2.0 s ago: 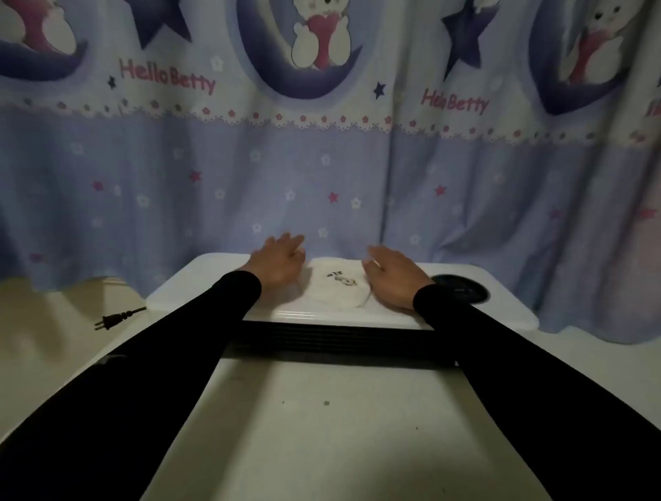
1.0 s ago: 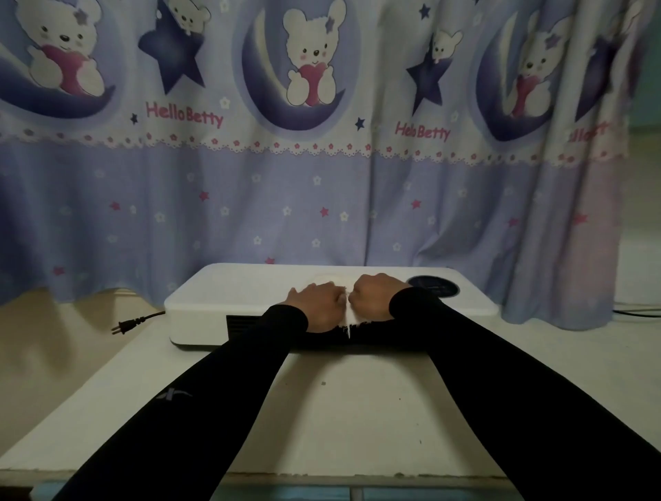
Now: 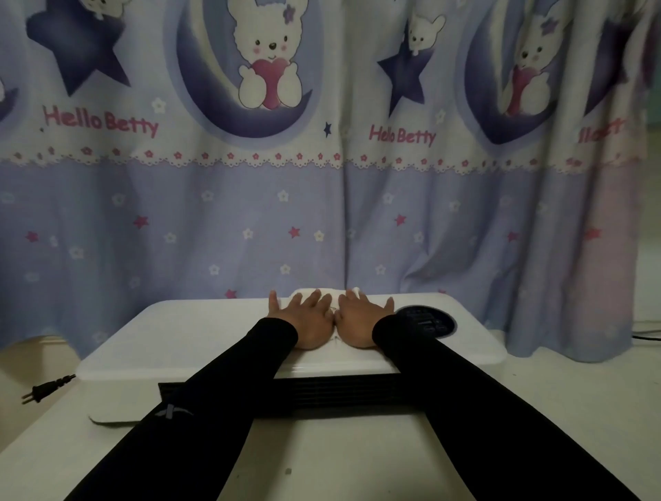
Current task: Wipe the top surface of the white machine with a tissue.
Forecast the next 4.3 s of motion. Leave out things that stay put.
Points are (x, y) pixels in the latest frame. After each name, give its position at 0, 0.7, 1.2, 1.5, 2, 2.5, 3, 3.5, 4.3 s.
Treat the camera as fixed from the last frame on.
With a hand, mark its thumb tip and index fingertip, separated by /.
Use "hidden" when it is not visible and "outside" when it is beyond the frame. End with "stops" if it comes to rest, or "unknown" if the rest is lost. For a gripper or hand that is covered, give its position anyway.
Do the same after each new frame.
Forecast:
white tissue with cartoon print: (335, 308) (359, 355) (366, 331) (370, 306) (374, 303) (394, 343) (406, 340) (404, 301) (413, 321)
left hand: (330, 309)/(326, 292) (345, 350)/(347, 320) (359, 332)/(356, 309) (368, 314)/(362, 296) (370, 309)/(363, 293) (383, 341)/(378, 314) (397, 341)/(391, 312) (401, 307)/(392, 290) (406, 325)/(399, 303)
right hand: (338, 312)/(342, 295) (375, 357)/(367, 338) (378, 338)/(373, 324) (375, 314)/(379, 304) (381, 312)/(384, 298) (407, 348)/(402, 335) (418, 341)/(411, 333) (412, 313)/(411, 301) (420, 330)/(417, 314)

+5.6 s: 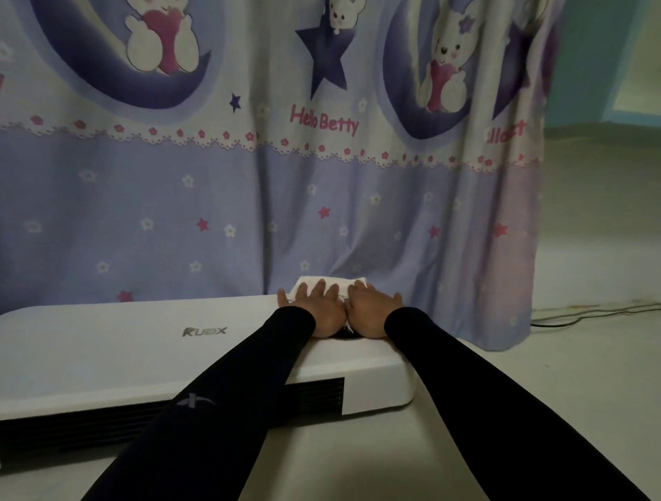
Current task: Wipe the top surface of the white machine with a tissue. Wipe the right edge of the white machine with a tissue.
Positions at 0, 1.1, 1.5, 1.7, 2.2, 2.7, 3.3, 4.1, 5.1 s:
white tissue with cartoon print: (339, 293) (365, 334) (369, 328) (368, 316) (362, 289) (379, 303) (420, 350) (370, 288) (424, 389)
left hand: (339, 301)/(331, 283) (359, 343)/(349, 316) (364, 338)/(357, 311) (366, 324)/(359, 302) (363, 297)/(361, 281) (379, 315)/(376, 292) (413, 336)/(409, 318) (402, 311)/(388, 313) (433, 355)/(414, 320)
right hand: (350, 305)/(353, 295) (374, 349)/(371, 337) (376, 337)/(372, 321) (377, 323)/(374, 312) (377, 300)/(368, 304) (393, 316)/(381, 324) (419, 345)/(408, 354) (396, 317)/(379, 323) (423, 369)/(401, 357)

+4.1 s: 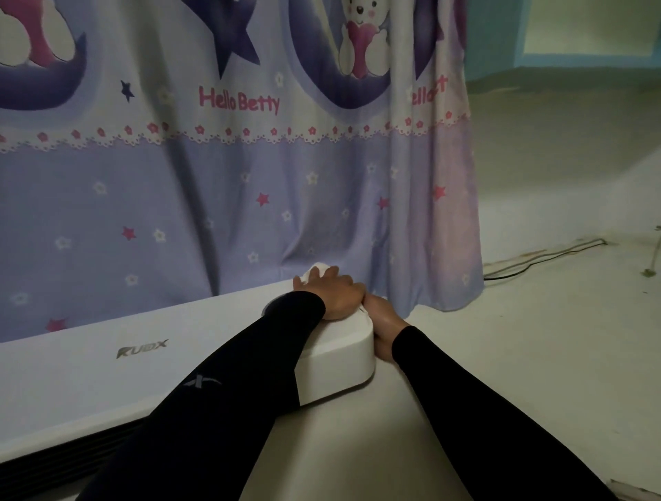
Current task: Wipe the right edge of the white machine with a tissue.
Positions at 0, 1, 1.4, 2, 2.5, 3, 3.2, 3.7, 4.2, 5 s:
white tissue with cartoon print: (322, 271) (381, 362) (381, 363) (320, 277) (319, 279) (383, 362) (383, 368) (331, 279) (315, 270) (364, 325)
left hand: (356, 288)/(345, 293) (383, 328)/(365, 296) (381, 329)/(365, 298) (361, 291)/(340, 273) (360, 293)/(338, 273) (385, 328)/(361, 303) (386, 332)/(362, 307) (364, 298)/(341, 274) (354, 288)/(332, 267) (376, 353)/(349, 307)
right hand: (352, 295)/(337, 304) (379, 342)/(357, 335) (376, 334)/(355, 331) (354, 298)/(338, 302) (354, 303)/(338, 305) (379, 345)/(356, 336) (380, 345)/(360, 339) (360, 307)/(340, 309) (353, 298)/(335, 301) (376, 359)/(376, 358)

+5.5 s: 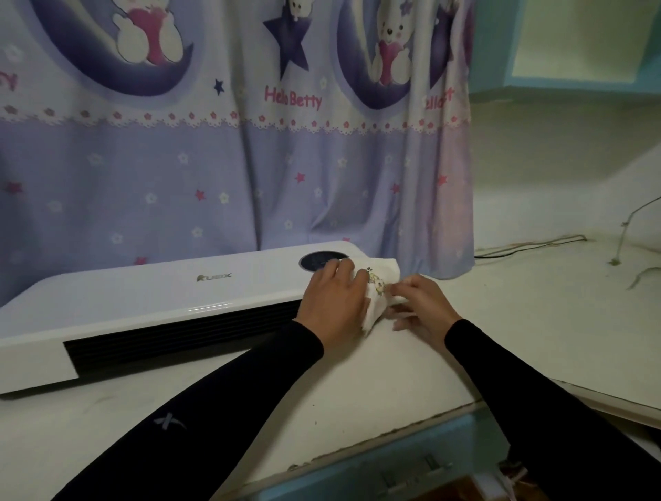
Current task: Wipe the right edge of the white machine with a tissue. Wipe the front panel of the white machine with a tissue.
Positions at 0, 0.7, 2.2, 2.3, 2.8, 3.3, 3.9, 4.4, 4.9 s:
white tissue with cartoon print: (376, 286) (386, 285) (376, 274) (374, 276) (320, 298) (262, 309) (343, 296) (353, 295) (272, 307)
left hand: (366, 298)/(359, 280) (382, 306)/(388, 269) (382, 300)/(373, 257) (380, 300)/(369, 257) (324, 317)/(312, 268) (269, 334)/(248, 283) (346, 318)/(327, 269) (357, 315)/(338, 267) (278, 332)/(258, 280)
right hand: (383, 290)/(397, 291) (380, 310)/(384, 307) (383, 298)/(380, 267) (378, 306)/(379, 266) (312, 315)/(319, 265) (256, 327)/(271, 279) (333, 312)/(343, 268) (347, 313)/(364, 270) (272, 332)/(288, 280)

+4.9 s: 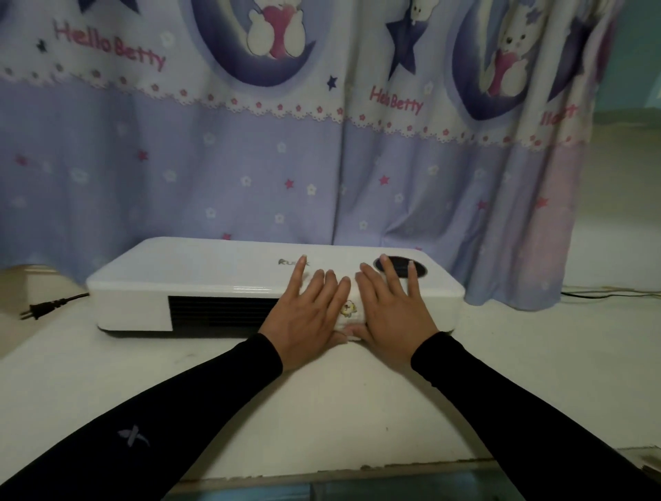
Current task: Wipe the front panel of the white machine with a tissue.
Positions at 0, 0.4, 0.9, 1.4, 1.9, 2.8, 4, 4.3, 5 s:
white tissue with cartoon print: (348, 303) (272, 303) (292, 302) (358, 302) (311, 303) (160, 301) (326, 303) (274, 300) (114, 296)
left hand: (352, 329)/(340, 274) (269, 324)/(260, 274) (284, 324)/(280, 274) (359, 330)/(349, 275) (307, 330)/(299, 277) (159, 331)/(144, 276) (323, 331)/(311, 277) (271, 330)/(259, 276) (123, 324)/(102, 275)
right hand: (345, 327)/(364, 279) (268, 321)/(292, 271) (296, 319)/(318, 273) (353, 320)/(369, 267) (305, 320)/(316, 262) (154, 306)/(174, 259) (318, 331)/(335, 268) (271, 335)/(284, 266) (109, 326)/(127, 257)

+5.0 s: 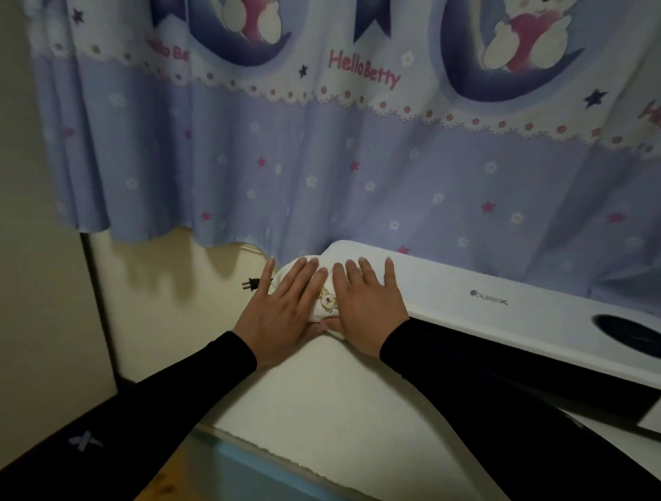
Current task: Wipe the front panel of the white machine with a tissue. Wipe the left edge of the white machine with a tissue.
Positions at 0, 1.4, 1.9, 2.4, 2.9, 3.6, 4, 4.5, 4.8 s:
white tissue with cartoon print: (324, 292) (324, 259) (335, 249) (320, 260) (318, 273) (334, 251) (343, 245) (328, 256) (328, 268)
left hand: (329, 321)/(317, 272) (326, 259)/(335, 266) (339, 244)/(344, 257) (327, 260)/(336, 273) (327, 282)/(341, 274) (332, 252)/(336, 264) (340, 243)/(339, 252) (323, 258)/(333, 267) (317, 271)/(322, 257)
right hand: (318, 318)/(339, 259) (326, 255)/(327, 246) (336, 246)/(341, 237) (321, 259)/(324, 248) (330, 304)/(320, 264) (331, 254)/(337, 244) (343, 250)/(350, 238) (327, 263)/(333, 250) (331, 285)/(332, 269)

